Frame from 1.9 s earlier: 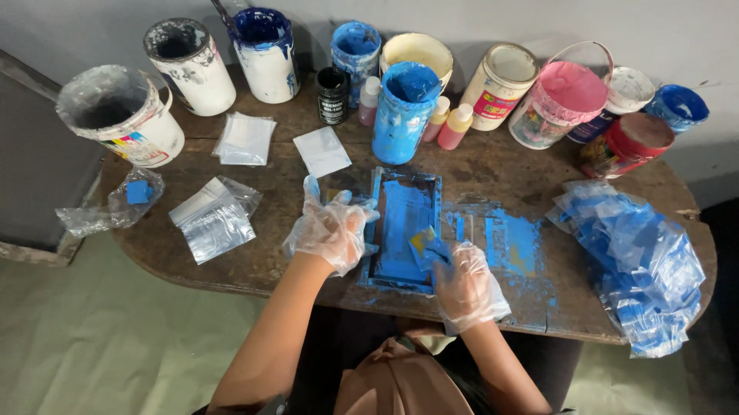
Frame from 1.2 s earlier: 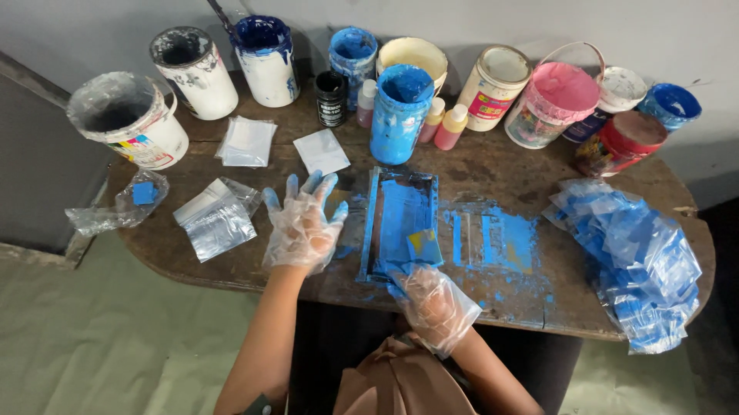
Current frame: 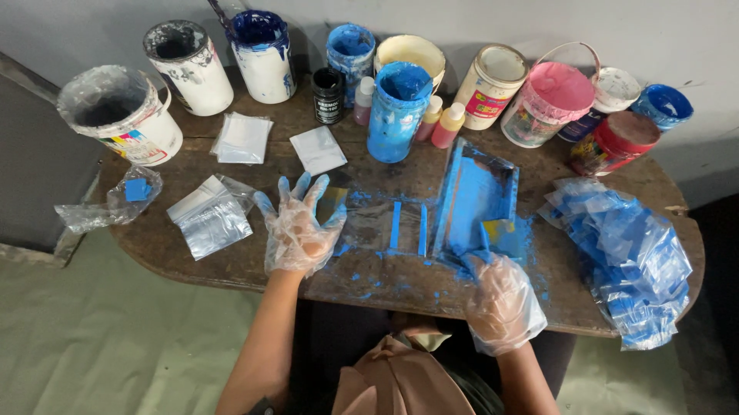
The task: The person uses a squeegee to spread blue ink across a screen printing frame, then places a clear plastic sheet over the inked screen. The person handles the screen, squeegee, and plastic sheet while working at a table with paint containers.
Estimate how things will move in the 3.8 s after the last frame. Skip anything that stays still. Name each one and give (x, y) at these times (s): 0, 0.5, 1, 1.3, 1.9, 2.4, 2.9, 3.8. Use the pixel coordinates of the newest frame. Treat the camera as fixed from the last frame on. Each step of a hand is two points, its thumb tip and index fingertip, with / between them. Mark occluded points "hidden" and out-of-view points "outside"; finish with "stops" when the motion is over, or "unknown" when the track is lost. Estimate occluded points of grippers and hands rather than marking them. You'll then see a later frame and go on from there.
small blue-inked screen printing frame: (476, 210) (385, 220) (376, 223) stops
yellow squeegee covered in blue ink: (499, 236) (409, 238) (400, 240) (398, 241) (397, 239) (395, 209) (385, 202) (370, 256)
left hand: (343, 214)/(325, 179) (314, 198)/(307, 180) (338, 209)/(339, 193) (345, 214)/(347, 199) (345, 212)/(348, 202) (347, 210)/(351, 202) (343, 216)/(348, 206) (339, 221)/(345, 210)
right hand: (470, 285)/(462, 257) (394, 282)/(381, 261) (382, 280)/(366, 270) (379, 282)/(367, 273) (396, 250)/(401, 244) (398, 220)/(410, 206) (390, 207)/(390, 199) (389, 267)/(382, 257)

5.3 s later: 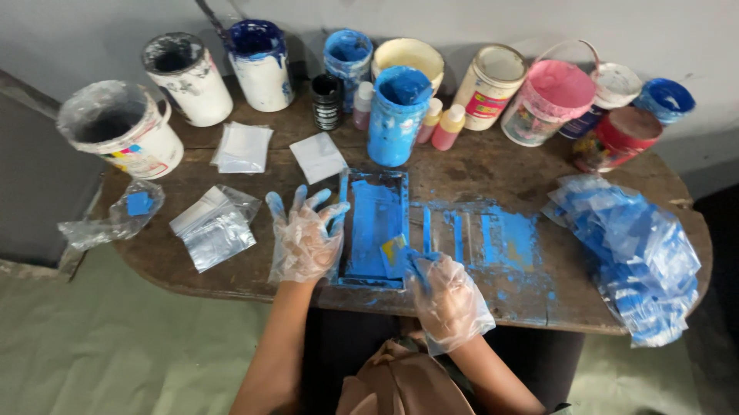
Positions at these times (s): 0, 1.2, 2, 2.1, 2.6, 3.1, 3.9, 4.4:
small blue-inked screen printing frame: (375, 228) (374, 228) (323, 225) (293, 241) (225, 275) (279, 272) (278, 262) (279, 263)
yellow squeegee covered in blue ink: (397, 255) (389, 256) (345, 250) (318, 264) (256, 297) (302, 301) (296, 289) (293, 294)
left hand: (340, 219)/(344, 210) (346, 222)/(330, 218) (282, 231)/(272, 239) (255, 240)/(242, 251) (188, 280)/(184, 286) (243, 274)/(226, 274) (243, 264)/(231, 273) (244, 264)/(224, 265)
right hand: (409, 277)/(415, 265) (489, 246)/(506, 232) (498, 248)/(507, 244) (497, 250)/(508, 242) (513, 247)/(516, 239) (496, 246)/(505, 230) (524, 244)/(533, 233) (522, 248)/(533, 240)

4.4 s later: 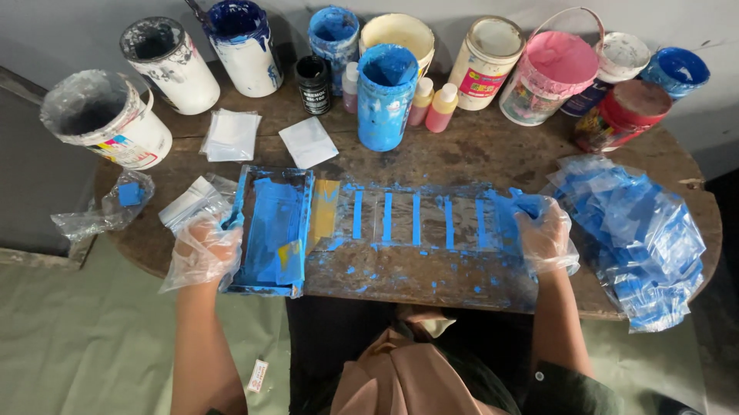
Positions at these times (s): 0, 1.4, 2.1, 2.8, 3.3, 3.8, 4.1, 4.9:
small blue-inked screen printing frame: (274, 231) (289, 221) stops
yellow squeegee covered in blue ink: (289, 261) (302, 252) stops
clear plastic strip with blue printed stripes: (427, 220) (427, 220) (427, 220) (493, 225) (511, 231) (493, 226) (505, 227) (497, 221)
left hand: (239, 231)/(220, 233) (245, 220)/(234, 208) (366, 265)/(373, 242) (391, 300)/(410, 266) (454, 315)/(460, 281) (466, 259)/(472, 242) (457, 255)/(463, 236) (473, 245)/(480, 234)
right hand: (515, 212)/(527, 203) (495, 205)/(495, 188) (496, 207)/(504, 185) (576, 213)/(573, 195) (600, 214)/(602, 191) (489, 204)/(495, 190) (567, 199)/(574, 191) (525, 210)/(532, 183)

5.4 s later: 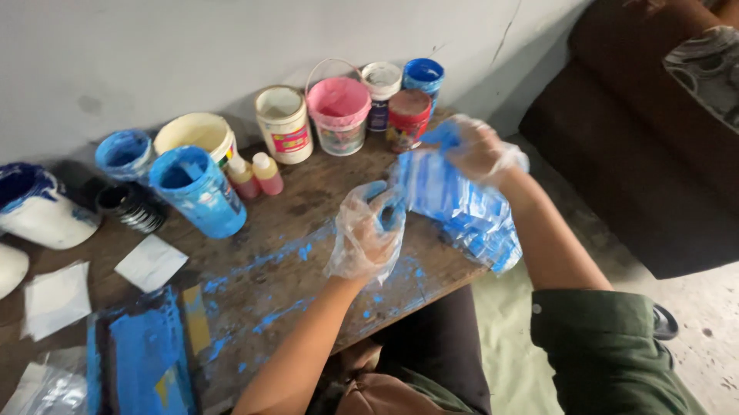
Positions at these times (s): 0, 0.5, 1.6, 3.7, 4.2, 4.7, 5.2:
clear plastic strip with blue printed stripes: (433, 187) (457, 178) hidden hidden hidden hidden hidden
clear unprinted plastic strip: (48, 390) (48, 390) (48, 390) (48, 390) (48, 390) outside outside
left hand: (400, 210)/(399, 191) (418, 190)/(423, 176) (132, 347)/(115, 321) outside outside outside outside
right hand: (444, 149)/(437, 135) (502, 171)/(503, 160) (405, 289)/(410, 264) unknown

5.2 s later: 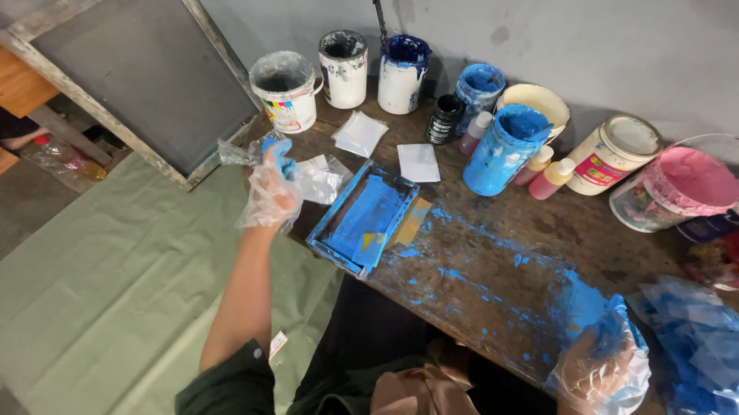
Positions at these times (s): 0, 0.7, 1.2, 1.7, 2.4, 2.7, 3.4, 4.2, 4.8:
clear unprinted plastic strip: (312, 179) (327, 78) (333, 141) (332, 151) (338, 149) (349, 137) (429, 181) (519, 305) (507, 251)
left hand: (286, 178)/(286, 143) (280, 18)/(279, 6) (322, 54)/(324, 39) (332, 155)/(307, 83) (331, 153)/(336, 99) (329, 106)/(327, 78) (430, 191)/(417, 119) (534, 318)/(548, 268) (416, 197)/(405, 149)
right hand: (599, 328)/(616, 309) (612, 329)/(615, 318) (606, 333)/(618, 319) (601, 333)/(616, 320) (602, 336)/(617, 322) (608, 337)/(620, 320) (590, 299)/(694, 293) (534, 311)/(622, 281) (621, 328)/(731, 325)

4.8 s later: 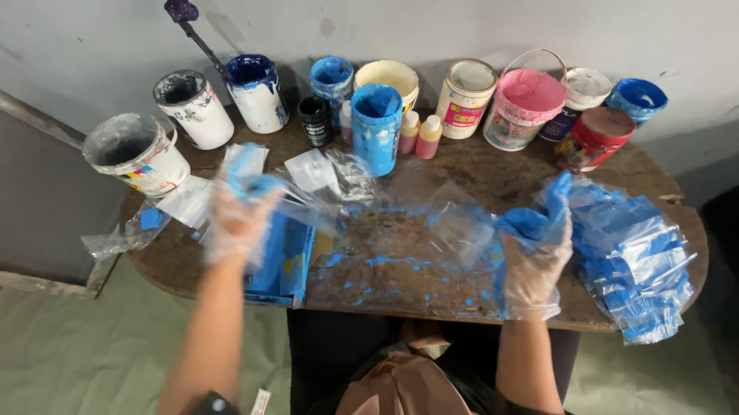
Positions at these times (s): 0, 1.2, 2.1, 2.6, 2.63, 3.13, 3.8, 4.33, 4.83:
clear unprinted plastic strip: (387, 202) (501, 258) (438, 251) (421, 239) (421, 238) (413, 234) (410, 234) (418, 230) (418, 230)
left hand: (293, 190)/(262, 151) (364, 265)/(343, 220) (376, 227)/(355, 183) (363, 215)/(337, 180) (360, 217)/(338, 181) (343, 207)/(328, 193) (340, 198)/(335, 206) (363, 215)/(339, 184) (444, 186)/(422, 155)
right hand: (495, 223)/(556, 182) (538, 235)/(555, 188) (522, 229)/(531, 215) (495, 234)/(520, 218) (491, 237)/(517, 221) (496, 232)/(498, 205) (491, 227)/(485, 200) (524, 215)/(534, 194) (481, 213)/(470, 177)

